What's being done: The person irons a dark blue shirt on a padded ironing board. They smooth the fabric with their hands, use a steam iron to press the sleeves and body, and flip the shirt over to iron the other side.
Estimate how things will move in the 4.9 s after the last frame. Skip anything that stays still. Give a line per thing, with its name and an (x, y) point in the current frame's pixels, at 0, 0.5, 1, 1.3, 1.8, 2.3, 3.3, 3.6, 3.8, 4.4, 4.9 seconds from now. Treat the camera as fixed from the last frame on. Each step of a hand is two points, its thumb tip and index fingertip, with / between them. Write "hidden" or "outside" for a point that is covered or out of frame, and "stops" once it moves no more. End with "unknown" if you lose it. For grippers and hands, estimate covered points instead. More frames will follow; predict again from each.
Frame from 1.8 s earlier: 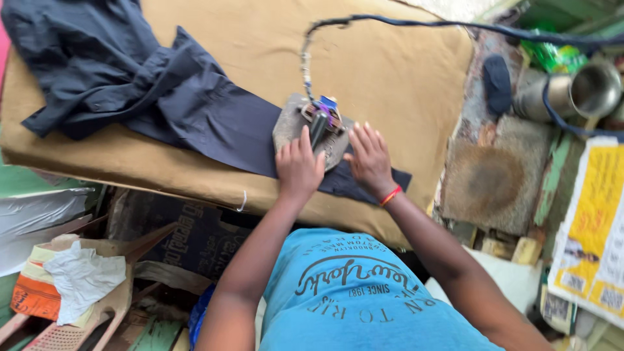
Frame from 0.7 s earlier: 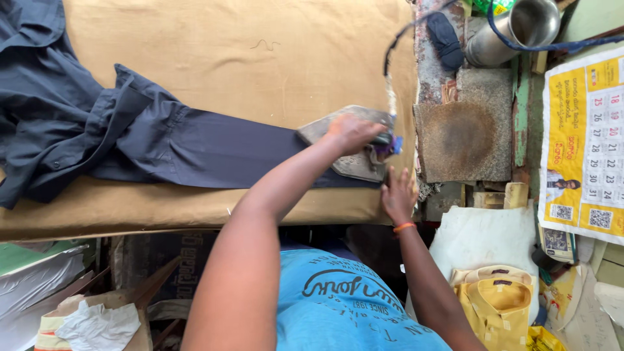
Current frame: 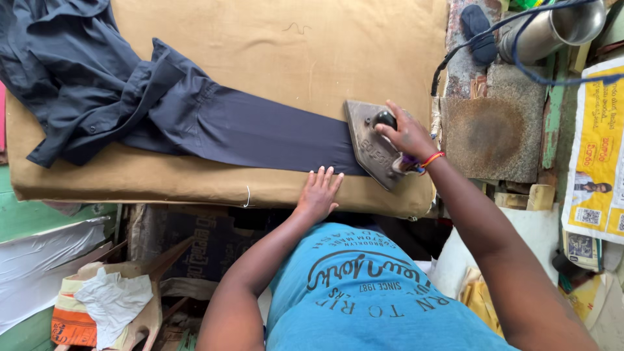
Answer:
dark blue shirt: (132, 98) (132, 98) (130, 85) (109, 86) (101, 126) (137, 52) (71, 158) outside outside (71, 171) (54, 169)
corded metal iron: (380, 141) (361, 142) (370, 143) (379, 142) (397, 151) (443, 144) (462, 152) stops
left hand: (335, 206)/(339, 174) (258, 157)/(260, 146) (140, 144)/(135, 138) (82, 124)/(86, 141) outside outside outside outside outside (292, 147)/(299, 132) (250, 157)/(252, 134)
right hand: (378, 128)/(390, 101) (378, 131)/(403, 114) (386, 131)/(408, 109) (388, 128)/(398, 101) (399, 129)/(402, 107) (457, 119)/(468, 100) (262, 91)/(270, 97) (266, 127)/(267, 136) (358, 137)/(362, 137) (317, 161)/(322, 152) (291, 147)/(294, 147)

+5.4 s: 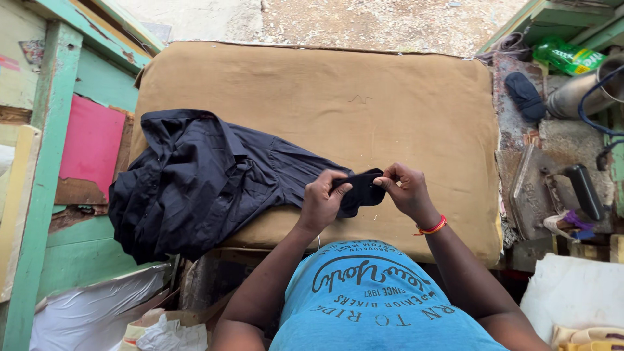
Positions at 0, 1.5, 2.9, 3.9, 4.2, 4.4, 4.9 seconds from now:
dark blue shirt: (205, 180) (208, 182) (193, 163) (197, 174) stops
left hand: (351, 185)/(345, 179) (220, 161)/(211, 156) (157, 207)/(154, 205) (321, 203)/(313, 160) (350, 221)/(345, 184) (297, 188)/(290, 162) (359, 214)/(356, 181)
right hand: (375, 181)/(385, 179) (488, 183)/(486, 179) (447, 115)/(432, 111) (429, 198)/(422, 191) (351, 198)/(365, 173) (357, 199)/(369, 176) (360, 195)/(374, 171)

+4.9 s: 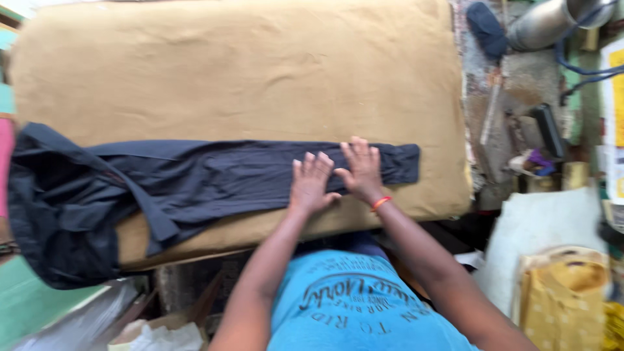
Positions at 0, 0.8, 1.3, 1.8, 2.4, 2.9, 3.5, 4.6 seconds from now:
corded metal iron: (517, 137) (517, 137) (509, 135) (331, 230) (239, 245) (210, 255) (216, 240) (303, 222)
left hand: (335, 193)/(325, 159) (321, 174)/(307, 149) (337, 165)/(318, 139) (265, 140)/(280, 128) (207, 217)/(220, 220) (205, 221)/(211, 225) (194, 231)/(195, 227) (262, 182)/(258, 170)
right hand: (333, 174)/(341, 145) (404, 174)/(399, 144) (508, 101)/(520, 97) (342, 181)/(343, 162) (279, 179)/(286, 157) (267, 190)/(273, 168) (239, 200)/(233, 177) (321, 169)/(311, 146)

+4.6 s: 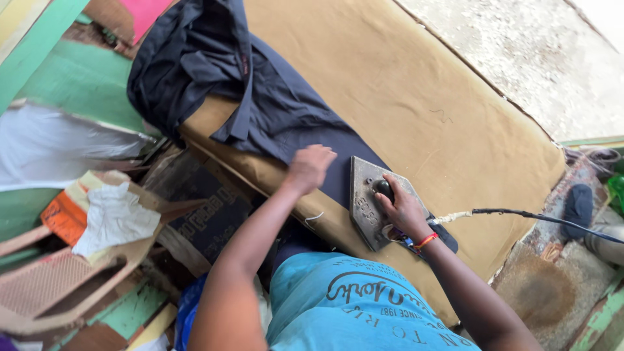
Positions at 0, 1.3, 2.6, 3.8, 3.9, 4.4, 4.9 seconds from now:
corded metal iron: (380, 202) (332, 134) (328, 174) (392, 218) (394, 220) (402, 241) (431, 244)
left hand: (323, 164)/(330, 153) (314, 164)/(314, 161) (320, 174)/(325, 168) (384, 224)/(381, 211) (384, 225)/(384, 213) (398, 246)/(401, 234) (377, 272)/(394, 258)
right hand: (377, 195)/(385, 174) (321, 144)/(332, 126) (401, 256)/(418, 235) (399, 264)/(426, 238) (400, 265)/(427, 238) (419, 285)/(446, 272) (426, 242)/(438, 236)

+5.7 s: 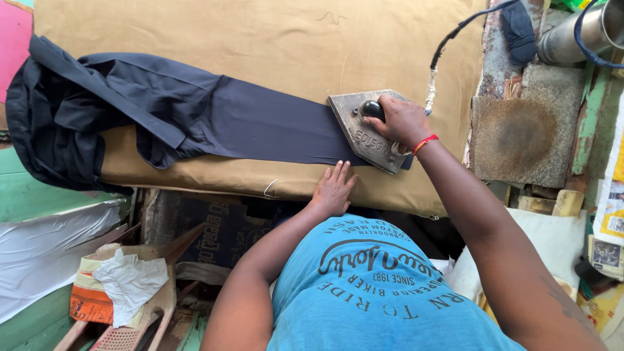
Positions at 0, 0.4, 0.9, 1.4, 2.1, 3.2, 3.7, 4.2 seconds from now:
dark blue shirt: (141, 107) (141, 107) (141, 107) (141, 107) (129, 112) (157, 139) (252, 96) (236, 84)
corded metal iron: (372, 127) (362, 122) (345, 131) (316, 127) (315, 139) (454, 143) (538, 178) (538, 178)
left hand: (347, 204)/(354, 174) (349, 204)/(357, 172) (330, 188)/(326, 167) (256, 171)/(254, 171) (83, 102)/(106, 94) (42, 207)/(21, 182) (229, 49)/(192, 19) (110, 5)/outside
right hand: (365, 121)/(383, 109) (353, 117)/(372, 103) (335, 127)/(344, 98) (320, 119)/(331, 92) (318, 128)/(328, 99) (466, 124)/(470, 99) (431, 96)/(429, 85) (301, 42)/(303, 35)

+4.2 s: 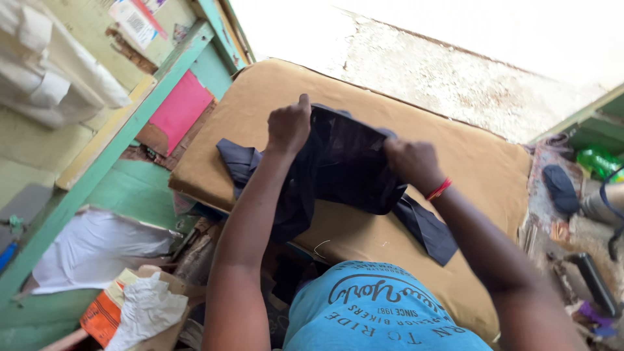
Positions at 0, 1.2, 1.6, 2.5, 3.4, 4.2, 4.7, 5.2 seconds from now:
dark blue shirt: (331, 171) (470, 104) (522, 113) (486, 93) (266, 163) (268, 166) (274, 166) (340, 181)
left hand: (303, 107)/(302, 105) (408, 155)/(407, 146) (340, 190)/(338, 187) (258, 219)/(268, 209) (298, 236)/(293, 231) (287, 279)/(292, 276) (294, 272)/(298, 269) (420, 308)/(406, 307)
right hand: (392, 149)/(393, 146) (533, 39)/(529, 44) outside outside (382, 181)/(390, 167) (352, 186)/(347, 184) (382, 141)/(381, 153) (447, 110)/(453, 109)

